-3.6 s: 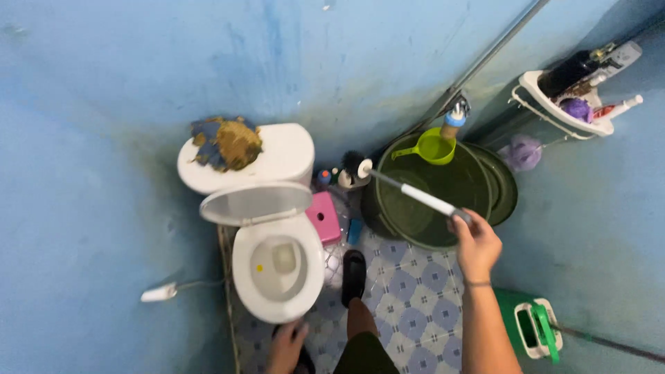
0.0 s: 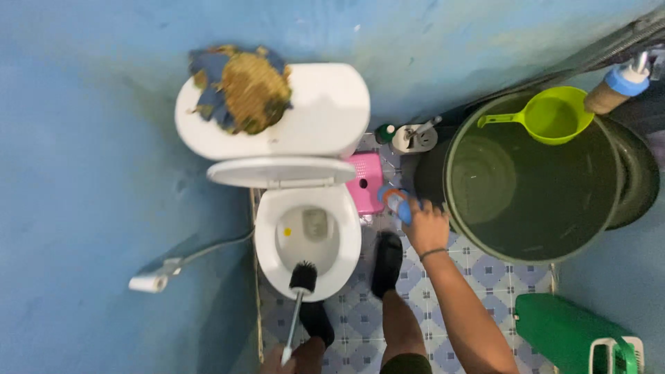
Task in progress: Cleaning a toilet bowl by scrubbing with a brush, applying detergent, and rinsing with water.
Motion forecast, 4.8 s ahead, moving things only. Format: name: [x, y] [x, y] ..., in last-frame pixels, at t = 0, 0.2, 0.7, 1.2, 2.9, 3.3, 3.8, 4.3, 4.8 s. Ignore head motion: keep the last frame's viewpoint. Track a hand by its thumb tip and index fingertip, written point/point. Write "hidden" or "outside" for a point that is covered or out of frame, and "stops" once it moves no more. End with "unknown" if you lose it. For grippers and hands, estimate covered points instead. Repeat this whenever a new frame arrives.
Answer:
round black-bristled toilet brush: hidden [291, 323] [287, 310] [323, 279] [398, 272] [395, 269] [390, 254] [371, 204] [376, 206]
blue detergent bottle: [398, 205] [391, 252] hidden hidden [366, 272] [366, 272] [366, 272] [366, 272] [368, 252]
orange bottle cap: [369, 270] [369, 270] [369, 270] [369, 270] [369, 270] [369, 270] [369, 270] [369, 270] [371, 250]
white toilet seat: [308, 241] [308, 241] [308, 241] [308, 241] hidden [283, 169] [280, 169] [285, 182] [285, 182]
right hand: [405, 224]/[410, 198] [406, 258]/[405, 241] [377, 256]/[373, 250] [370, 263]/[363, 241] [393, 278]/[391, 268] [390, 274]/[388, 264] [386, 270]/[383, 266] [374, 221]/[377, 213] [378, 224]/[381, 210]

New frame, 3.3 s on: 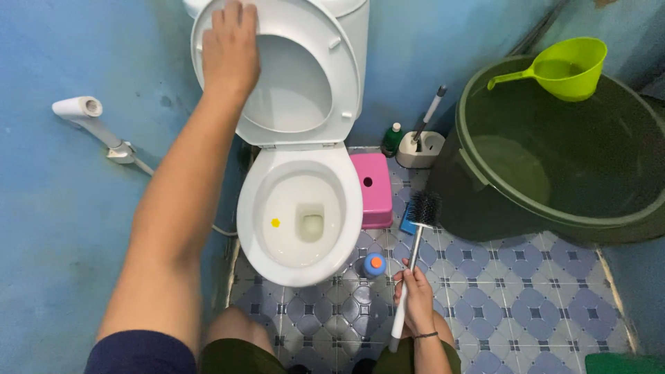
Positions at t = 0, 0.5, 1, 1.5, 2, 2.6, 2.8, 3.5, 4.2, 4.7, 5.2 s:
round black-bristled toilet brush: [412, 266] [394, 221] [372, 126] [370, 124] [356, 135] [437, 332] [443, 311] stops
blue detergent bottle: [373, 266] [373, 266] [373, 266] [375, 265] [354, 290] [300, 307] [299, 307] [311, 325] [305, 301] [311, 245] [290, 258]
orange bottle cap: [376, 262] [376, 262] [376, 262] [379, 262] [348, 277] [297, 272] [302, 269] [330, 293] [390, 244] [390, 286] [398, 288]
white toilet seat: [279, 71] [277, 72] [283, 84] stops
left hand: [237, 43]/[247, 6] [254, 74]/[253, 28] [308, 160]/[313, 134] [387, 276]/[363, 249] [369, 298]/[358, 279] [315, 310]/[298, 276] [316, 310]/[298, 277] [326, 338]/[333, 293] [321, 275]/[317, 271] [313, 211]/[315, 222] [318, 249]/[300, 240]
right hand: [405, 271]/[402, 260] [399, 234]/[394, 234] [382, 139]/[385, 133] [387, 141]/[390, 129] [383, 165]/[383, 155] [433, 354]/[437, 351] [438, 326]/[441, 330] [336, 301]/[329, 291] [386, 256]/[384, 240] [385, 292]/[389, 278] [393, 294]/[397, 280]

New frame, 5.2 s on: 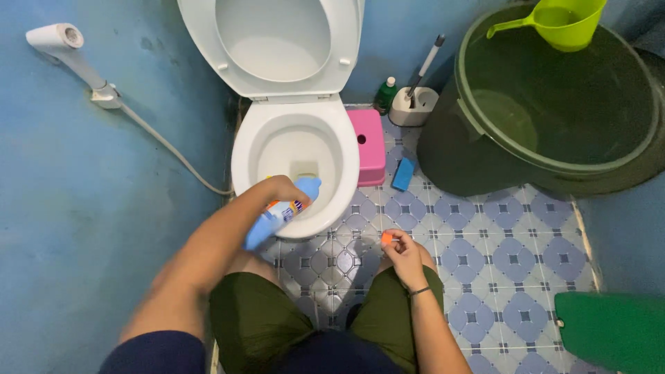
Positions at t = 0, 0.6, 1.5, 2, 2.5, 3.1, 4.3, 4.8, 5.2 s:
blue detergent bottle: [283, 213] [241, 159] [279, 205] [306, 183] [301, 192] [315, 171] [252, 195] [229, 175] [292, 185]
left hand: [310, 204]/[292, 196] [265, 180]/[268, 176] [306, 185]/[285, 188] [310, 156]/[303, 170] [281, 173]/[291, 182] [287, 160]/[304, 162] [280, 211]/[279, 193] [259, 182]/[255, 166] [321, 167]/[306, 166]

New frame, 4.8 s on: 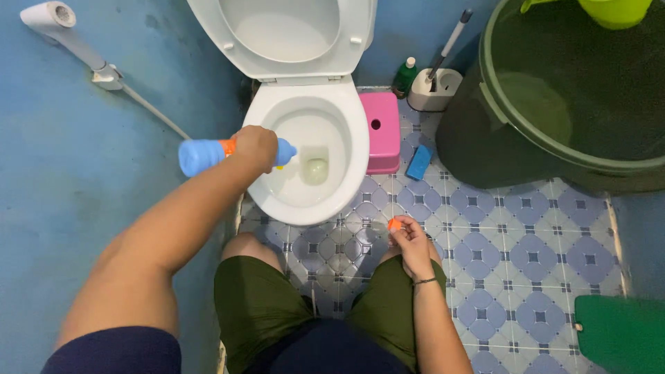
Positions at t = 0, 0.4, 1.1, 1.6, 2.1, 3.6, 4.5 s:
blue detergent bottle: [234, 155] [295, 168] [286, 149] [314, 154] [297, 172] [375, 217] [389, 153]
orange bottle cap: [394, 224] [392, 223] [393, 223] [393, 222] [394, 204] hidden [411, 118]
left hand: [264, 163]/[260, 147] [325, 149]/[311, 148] [293, 118]/[289, 129] [324, 127]/[317, 135] [305, 159]/[296, 150] [384, 240]/[377, 196] [383, 193]/[361, 145]
right hand: [391, 230]/[395, 219] [389, 227]/[393, 216] [390, 227]/[394, 215] [389, 227]/[394, 215] [387, 214]/[393, 196] [384, 193]/[394, 192] [404, 131]/[415, 118]

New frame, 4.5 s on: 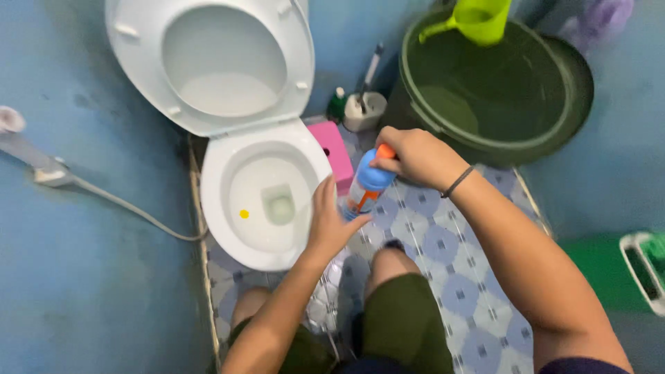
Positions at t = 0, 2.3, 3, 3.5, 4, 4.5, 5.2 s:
blue detergent bottle: [368, 185] [330, 103] stops
orange bottle cap: [386, 153] [332, 89] stops
flat white-headed scrub brush: hidden [386, 67] [419, 121] [324, 234] [356, 208] [354, 125] [352, 118]
left hand: [368, 221]/[336, 182] [298, 258]/[292, 244] [313, 253]/[297, 228] [316, 223]/[317, 225] [347, 221]/[340, 211] [297, 246]/[279, 235] [295, 245]/[278, 235]
right hand: [380, 164]/[385, 151] [391, 34]/[396, 39] [447, 120]/[458, 113] [395, 293]/[367, 254] [385, 238]/[378, 220] [380, 138]/[377, 129] [380, 122]/[378, 117]

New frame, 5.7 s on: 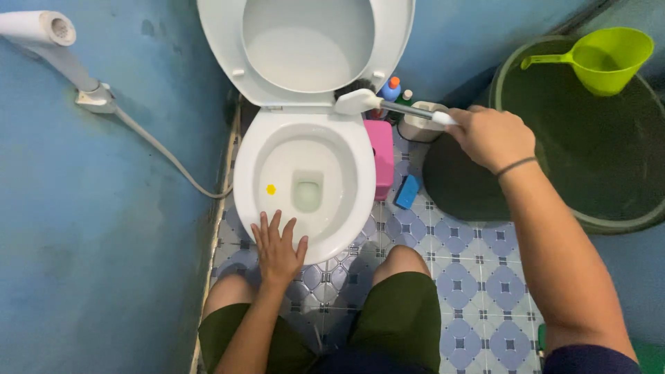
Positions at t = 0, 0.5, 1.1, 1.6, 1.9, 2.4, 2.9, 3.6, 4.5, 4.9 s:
flat white-headed scrub brush: [418, 112] [379, 116] [335, 114] [337, 124] [313, 121] [398, 119] [406, 114] [416, 112] [386, 117] [312, 111]
right hand: [454, 127]/[450, 116] [405, 128]/[404, 119] [363, 131]/[361, 120] [360, 148]/[359, 137] [340, 145]/[339, 133] [430, 134]/[434, 130] [438, 130]/[437, 120] [447, 121]/[448, 114] [411, 129]/[412, 119] [338, 131]/[338, 120]

